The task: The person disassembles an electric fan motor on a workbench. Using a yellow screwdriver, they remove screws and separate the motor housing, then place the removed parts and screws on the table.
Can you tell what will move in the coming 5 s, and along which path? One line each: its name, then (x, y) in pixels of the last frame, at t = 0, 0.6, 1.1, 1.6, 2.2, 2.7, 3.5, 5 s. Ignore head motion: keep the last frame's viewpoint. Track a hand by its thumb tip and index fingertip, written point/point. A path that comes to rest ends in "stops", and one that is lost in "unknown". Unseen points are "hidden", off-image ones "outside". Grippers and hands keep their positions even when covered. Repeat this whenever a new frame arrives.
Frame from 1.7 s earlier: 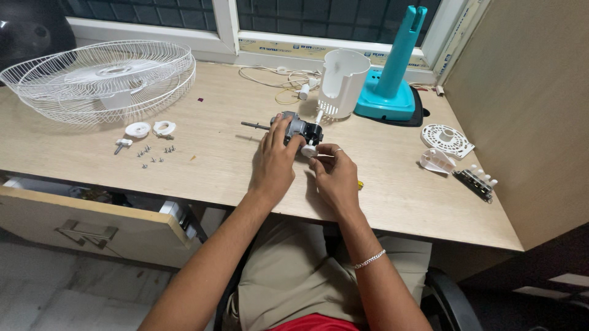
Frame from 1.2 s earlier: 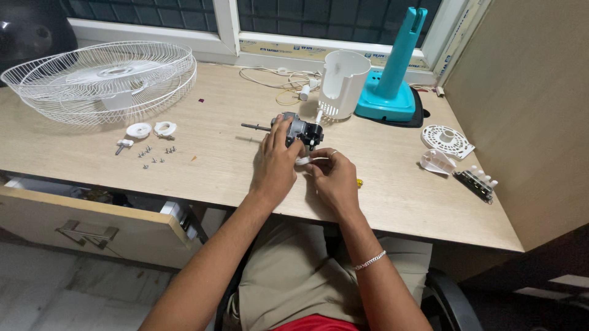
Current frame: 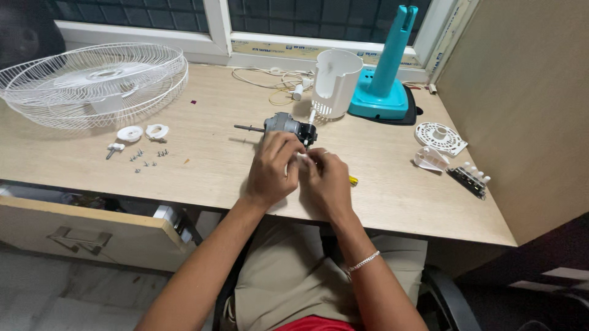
grey metal fan motor: (286, 127) (286, 127) (286, 127) (286, 127) (286, 127) (296, 130) (289, 130) (287, 146)
small round white gear: (303, 157) (400, 154) (404, 144) (409, 143) stops
yellow screwdriver: (353, 180) (353, 180) (353, 180) (353, 180) (346, 171) (345, 174) (342, 176) (339, 169)
white oscillation pin with dark cover: (312, 117) (312, 117) (312, 117) (312, 117) (312, 117) (320, 120) (309, 140) (274, 162)
white plastic neck bracket: (431, 160) (431, 160) (431, 155) (443, 154) (433, 155) stops
left hand: (293, 157)/(300, 151) (399, 162)/(398, 154) (407, 145)/(403, 143) (403, 136)/(405, 128) (290, 127)/(279, 123) (293, 147)/(294, 138) (292, 135)/(277, 137) (269, 160)/(267, 139)
right hand: (308, 160)/(309, 153) (414, 159)/(411, 153) (440, 155)/(447, 148) (444, 153)/(457, 148) (345, 182)/(351, 176) (346, 181)/(351, 177) (342, 185)/(348, 179) (350, 172)/(352, 169)

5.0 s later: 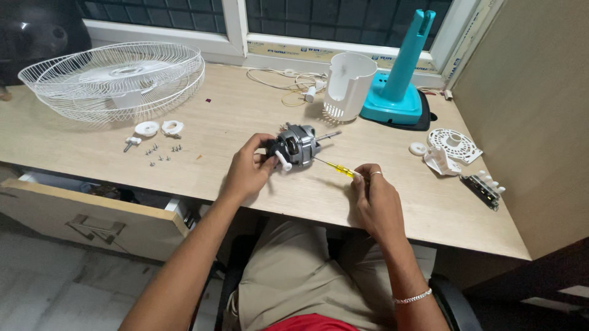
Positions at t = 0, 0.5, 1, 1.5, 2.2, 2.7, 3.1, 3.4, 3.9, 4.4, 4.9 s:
grey metal fan motor: (295, 145) (304, 149) (305, 146) (306, 148) (305, 148) (304, 148) (304, 148) (305, 148) (304, 150) (303, 154) (296, 158)
yellow screwdriver: (343, 170) (345, 166) (321, 164) (320, 162) (323, 160) (324, 160) (323, 158) (325, 157) (324, 156) (321, 124) (296, 115)
white oscillation pin with dark cover: (283, 161) (294, 166) (297, 167) (299, 168) (299, 168) (300, 168) (300, 168) (302, 169) (303, 170) (314, 176) (311, 176)
left hand: (276, 158)/(276, 138) (287, 166)/(283, 140) (288, 168)/(287, 145) (290, 168)/(290, 146) (291, 169)/(290, 147) (292, 170)/(292, 147) (292, 171)/(291, 148) (293, 171)/(291, 148) (297, 173)/(294, 150) (301, 178)/(295, 152) (300, 177)/(295, 151)
right hand: (357, 174)/(359, 171) (352, 175)/(353, 165) (327, 166)/(329, 161) (326, 168)/(326, 157) (330, 166)/(338, 150) (322, 164)/(333, 140) (323, 164)/(332, 142) (327, 163)/(337, 141) (325, 164)/(338, 135) (317, 129)/(330, 102) (291, 126)/(292, 88)

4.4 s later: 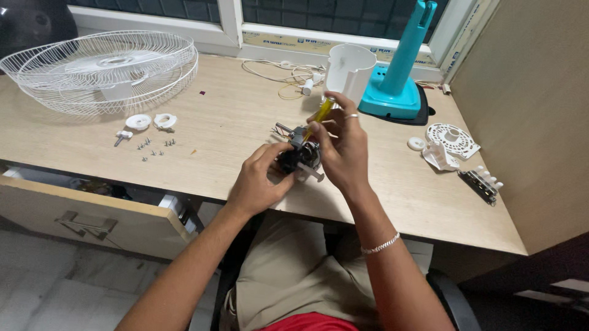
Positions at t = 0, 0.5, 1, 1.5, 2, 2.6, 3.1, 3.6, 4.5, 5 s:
yellow screwdriver: (318, 118) (291, 108) (285, 105) (328, 94) (364, 146) (358, 145) (349, 148) (341, 155) (335, 158) (361, 150)
white oscillation pin with dark cover: (311, 172) (309, 173) (307, 171) (328, 163) (335, 150) (343, 135) (338, 132) stops
left hand: (297, 175)/(291, 147) (296, 173)/(291, 146) (295, 171)/(287, 143) (306, 181)/(296, 153) (306, 151)/(318, 128) (320, 158)/(325, 140) (318, 155)/(326, 139) (317, 152)/(325, 139) (314, 155)/(322, 135) (319, 155)/(322, 135)
right hand: (314, 123)/(328, 94) (287, 119)/(287, 79) (289, 116)/(279, 78) (323, 102)/(329, 80) (354, 143)/(373, 135) (343, 138)/(363, 134) (334, 145)/(349, 139) (330, 148)/(339, 146) (329, 151)/(336, 149) (345, 143)/(357, 142)

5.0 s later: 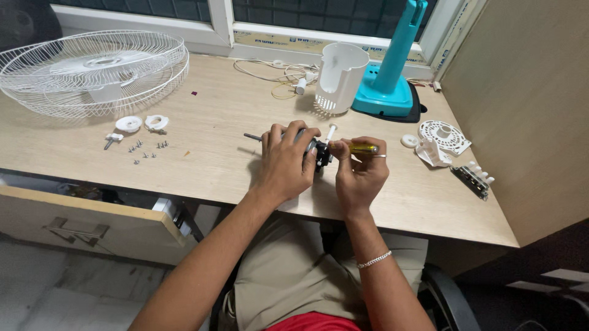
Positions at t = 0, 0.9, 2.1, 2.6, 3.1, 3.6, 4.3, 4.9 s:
grey metal fan motor: (306, 144) (300, 152) (294, 139) (294, 142) (296, 140) (293, 141) (294, 147) (294, 147)
yellow screwdriver: (355, 148) (381, 134) (315, 149) (335, 152) (314, 169) (312, 169) (328, 170) (328, 175)
white oscillation pin with dark cover: (330, 133) (324, 160) hidden (287, 162) (282, 161) (281, 161) hidden hidden
left hand: (314, 154)/(316, 134) (289, 154)/(310, 128) (295, 160)/(293, 135) (279, 147)/(285, 136) (276, 137)/(281, 135) (264, 130)/(267, 129) (309, 153)/(307, 144) (307, 146)/(297, 143)
right hand: (340, 142)/(352, 140) (357, 130)/(359, 127) (298, 154)/(297, 149) (312, 150)/(310, 145) (304, 167)/(300, 156) (306, 170)/(299, 157) (310, 157)/(318, 143) (308, 160)/(313, 148)

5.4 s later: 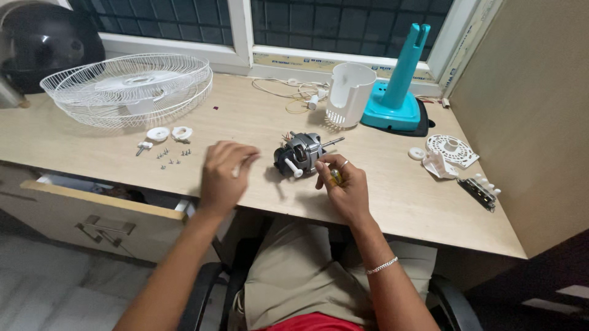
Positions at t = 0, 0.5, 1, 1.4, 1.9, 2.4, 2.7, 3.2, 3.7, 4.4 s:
yellow screwdriver: (336, 176) (329, 176) (328, 180) (331, 178) (324, 182) (324, 190) (323, 183) (319, 187) stops
white oscillation pin with dark cover: (294, 167) (294, 167) (294, 167) (294, 167) (303, 168) (304, 169) (307, 171) (302, 168) (305, 172) (305, 172)
small metal screw: (259, 154) (231, 159) (204, 164) (184, 168) stops
left hand: (258, 155)/(256, 152) (177, 165)/(176, 164) (182, 168)/(178, 167) (273, 167)/(278, 144) (293, 173)/(299, 160) stops
right hand: (316, 165)/(316, 163) (310, 168)/(310, 170) (308, 171)/(308, 172) (308, 171)/(310, 163) (303, 176)/(309, 164) (311, 180)/(311, 170) (303, 179)/(310, 165) (307, 188)/(305, 168) (304, 176)/(313, 172) (306, 180)/(310, 170)

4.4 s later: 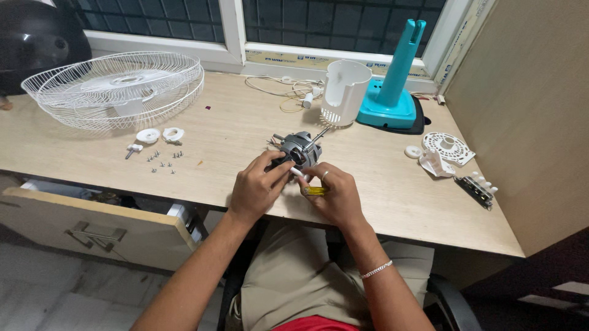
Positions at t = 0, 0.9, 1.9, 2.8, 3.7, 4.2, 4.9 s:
yellow screwdriver: (314, 190) (315, 177) (320, 180) (306, 184) (321, 177) (353, 171) (347, 174)
white oscillation pin with dark cover: (298, 173) (298, 174) (302, 169) (311, 172) (308, 170) (319, 159) (316, 170)
left hand: (289, 174)/(292, 162) (292, 176)/(295, 164) (295, 188)/(294, 153) (291, 187)/(297, 155) (287, 182)/(296, 157) (286, 178)/(286, 149) (314, 192)/(313, 156)
right hand: (299, 181)/(302, 172) (303, 176)/(306, 184) (306, 174)/(310, 172) (292, 183)/(311, 163) (312, 168)/(315, 175) (342, 158)/(331, 169) (331, 163)/(323, 174)

